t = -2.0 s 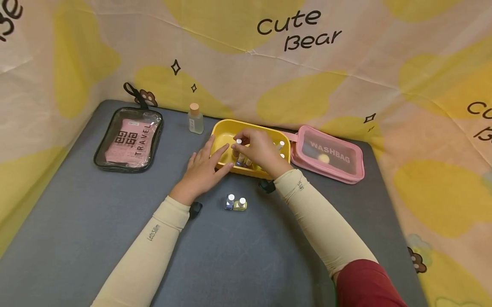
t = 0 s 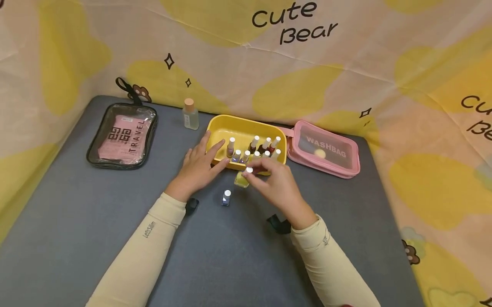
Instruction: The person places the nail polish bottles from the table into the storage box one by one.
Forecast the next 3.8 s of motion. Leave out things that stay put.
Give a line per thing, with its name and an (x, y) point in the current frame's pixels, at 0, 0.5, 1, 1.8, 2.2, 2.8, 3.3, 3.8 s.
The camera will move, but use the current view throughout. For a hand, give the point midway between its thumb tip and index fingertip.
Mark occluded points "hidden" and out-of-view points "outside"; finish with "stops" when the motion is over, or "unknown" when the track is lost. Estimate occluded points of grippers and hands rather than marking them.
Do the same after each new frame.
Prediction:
yellow-green nail polish bottle: (244, 177) (246, 135) (240, 144) stops
blue nail polish bottle: (226, 199) (226, 199) (226, 199) (226, 199) (225, 198) (236, 179) (266, 125) (267, 132)
right hand: (242, 173) (244, 130) (238, 138) (223, 188) (222, 196) (234, 175) (263, 121) (265, 129)

